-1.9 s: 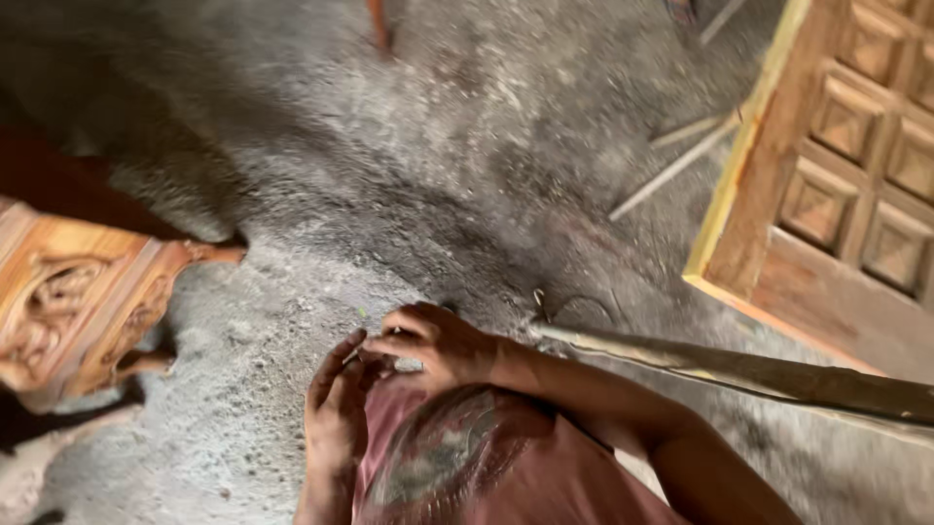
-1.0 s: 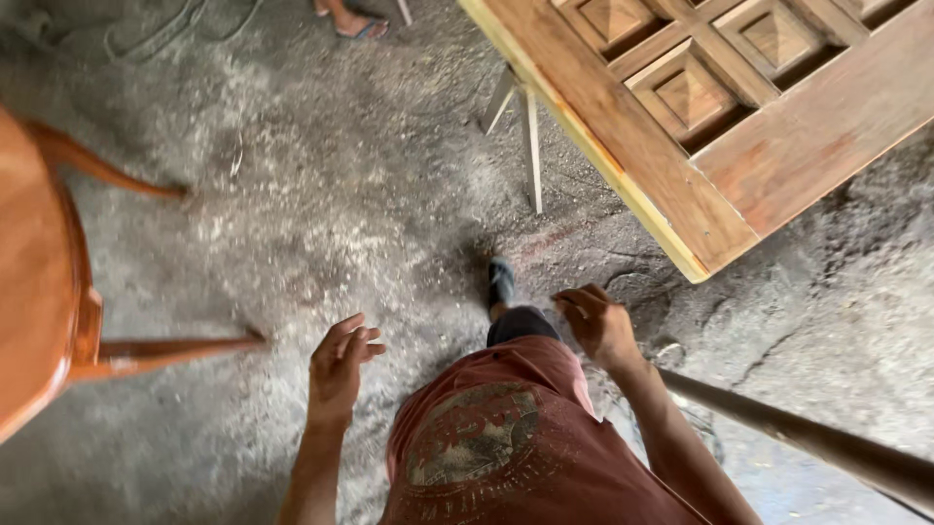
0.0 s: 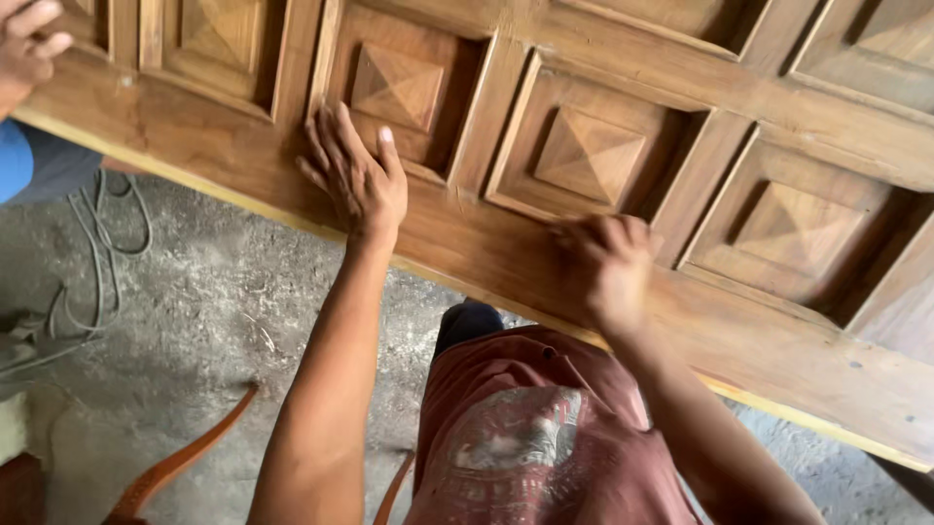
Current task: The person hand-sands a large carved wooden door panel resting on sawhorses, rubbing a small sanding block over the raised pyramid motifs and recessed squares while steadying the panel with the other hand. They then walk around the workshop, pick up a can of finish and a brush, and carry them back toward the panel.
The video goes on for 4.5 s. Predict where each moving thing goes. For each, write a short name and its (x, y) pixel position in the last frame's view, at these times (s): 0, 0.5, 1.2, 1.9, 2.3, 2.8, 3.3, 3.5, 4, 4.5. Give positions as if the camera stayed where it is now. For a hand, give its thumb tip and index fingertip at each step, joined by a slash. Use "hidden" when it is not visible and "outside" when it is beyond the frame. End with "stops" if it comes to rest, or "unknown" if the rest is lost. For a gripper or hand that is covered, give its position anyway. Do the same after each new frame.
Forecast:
small folded piece of brown sandpaper: (560, 233) (523, 221) (557, 235) (520, 222) (540, 229) (526, 219) (536, 212) (518, 202) (553, 216) (602, 241)
left hand: (386, 126)/(340, 97) (385, 143)/(338, 116) (374, 143)/(331, 115) (374, 147)/(332, 119) (379, 146)/(336, 118) (388, 139)/(339, 112) (391, 131)/(340, 105) (393, 129)/(342, 104) (391, 131)/(342, 108) (384, 130)/(337, 106)
right hand: (565, 249)/(556, 216) (557, 242)/(551, 223) (592, 247)/(583, 234) (547, 236)/(534, 213) (550, 219)/(555, 206) (536, 235)/(531, 212) (544, 219)/(534, 194) (539, 214)/(531, 195) (553, 223)/(544, 206) (614, 246)/(600, 238)

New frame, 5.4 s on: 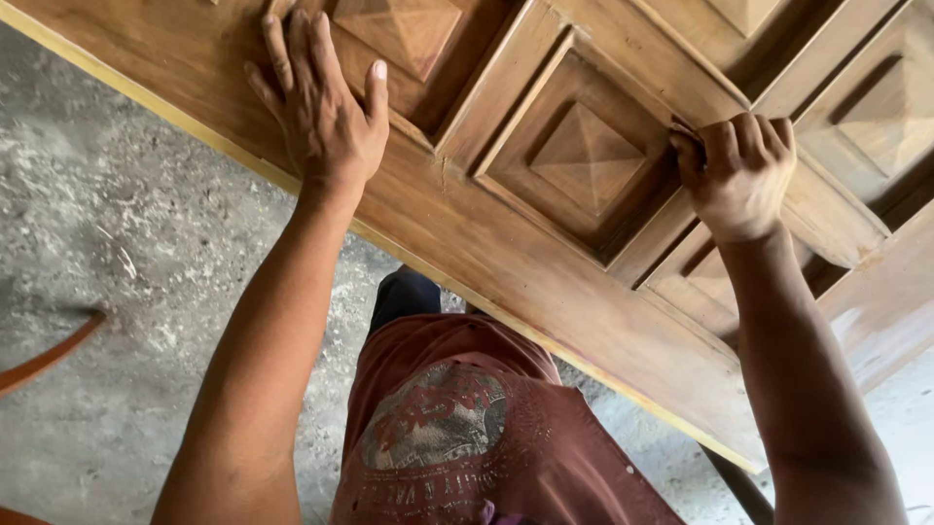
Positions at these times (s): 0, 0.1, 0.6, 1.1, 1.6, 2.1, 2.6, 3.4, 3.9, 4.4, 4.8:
small folded piece of brown sandpaper: (683, 130) (667, 111) (578, 39) (640, 94) (583, 41) (700, 72) hidden hidden hidden hidden (564, 197)
left hand: (379, 65)/(316, 16) (380, 63)/(316, 14) (379, 60)/(316, 7) (384, 66)/(322, 15) (380, 61)/(318, 14) (383, 66)/(322, 20) (378, 80)/(320, 33) (384, 77)/(326, 26) (384, 81)/(328, 31) (377, 63)/(321, 19) (530, 257)/(528, 196)
right hand: (677, 133)/(698, 141) (661, 115)/(675, 118) (597, 80)/(613, 85) (624, 88)/(647, 111) (604, 79)/(620, 90) (710, 56)/(710, 69) outside outside outside (763, 109)/(768, 114) (568, 203)/(574, 208)

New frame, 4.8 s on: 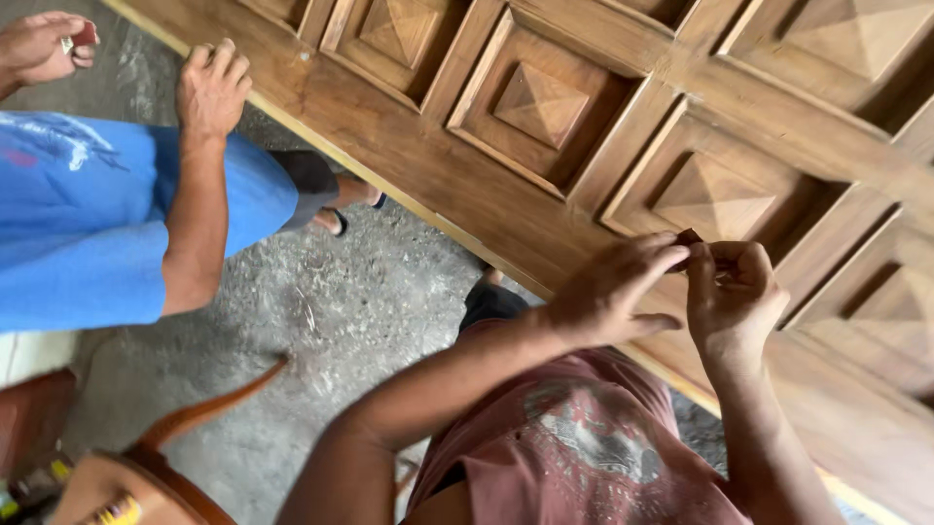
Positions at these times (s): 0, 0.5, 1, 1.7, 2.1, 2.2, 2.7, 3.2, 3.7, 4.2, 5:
small folded piece of brown sandpaper: (689, 242) (469, 157) (488, 181) (553, 210) (540, 211) (492, 179) (559, 233) (505, 191) (437, 151) (516, 180) (517, 187)
left hand: (656, 299)/(652, 240) (476, 158)/(477, 155) (475, 165)/(467, 174) (524, 184)/(517, 195) (525, 195)/(524, 208) (520, 186)/(512, 200) (531, 210)/(526, 216) (519, 189)/(512, 195) (445, 150)/(440, 156) (505, 163)/(495, 171) (542, 198)/(534, 205)
right hand: (694, 248)/(701, 253) (705, 257)/(759, 240) (708, 276)/(751, 257) (714, 293)/(752, 265) (708, 290)/(744, 266) (708, 291)/(744, 267) (715, 289)/(749, 262) (710, 295)/(743, 265) (708, 288)/(742, 260) stops

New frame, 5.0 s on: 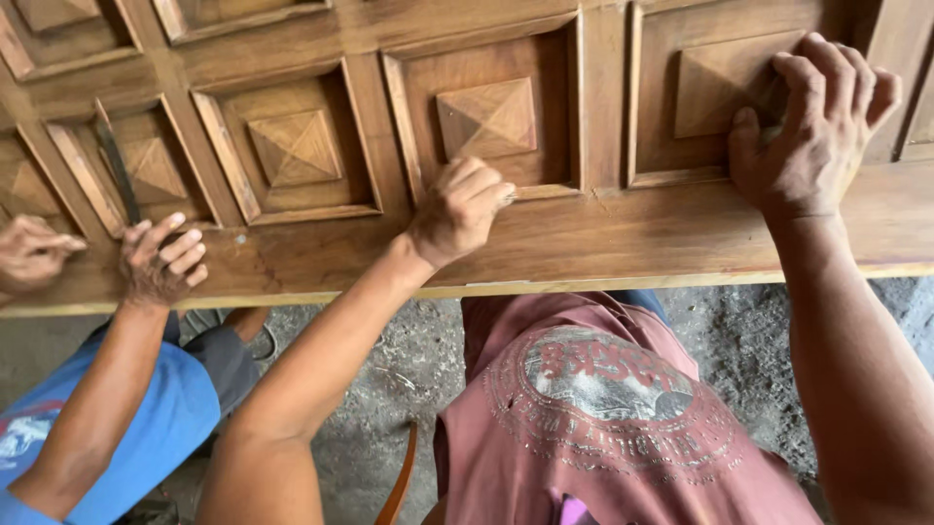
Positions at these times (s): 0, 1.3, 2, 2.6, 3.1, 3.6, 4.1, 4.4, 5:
small folded piece of brown sandpaper: (509, 197) (570, 140) (580, 141) (616, 143) (592, 146) (603, 245) (509, 244) (417, 339) (263, 452)
left hand: (541, 189)/(538, 201) (540, 135)/(505, 94) (535, 137)/(501, 97) (535, 136)/(502, 97) (524, 141)/(499, 102) (378, 292)/(382, 300) (415, 395)/(412, 401) (381, 446)/(368, 442) (323, 499)/(318, 497)
right hand: (765, 135)/(784, 86) (597, 153)/(587, 150) (597, 144)/(600, 146) (601, 141)/(616, 142) (601, 167)/(607, 159) (603, 253)/(606, 241) (512, 251)/(508, 243) (407, 331)/(401, 322) (265, 458)/(260, 450)

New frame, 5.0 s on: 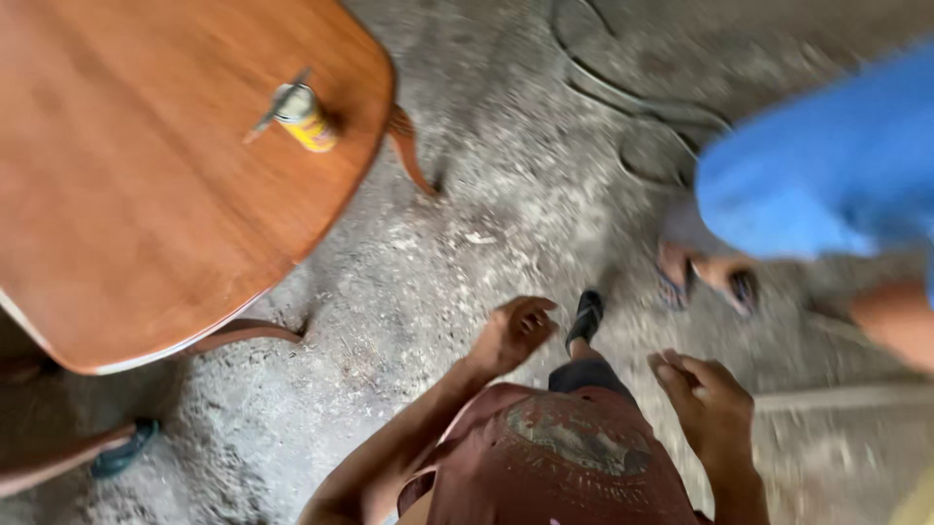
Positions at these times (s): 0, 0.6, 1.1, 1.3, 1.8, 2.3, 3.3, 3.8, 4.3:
small folded piece of brown sandpaper: (667, 363) (511, 105) outside outside outside outside hidden hidden hidden
long grey air hose: (635, 109) (635, 109) (635, 109) (635, 109) (635, 109) (635, 109) (635, 109) (635, 109) (598, 30)
left hand: (553, 324)/(555, 307) (528, 116)/(508, 107) outside outside outside outside outside outside outside
right hand: (663, 365)/(669, 352) (522, 101)/(520, 99) outside outside outside outside outside (561, 16)/(559, 28) (570, 67)/(566, 70)

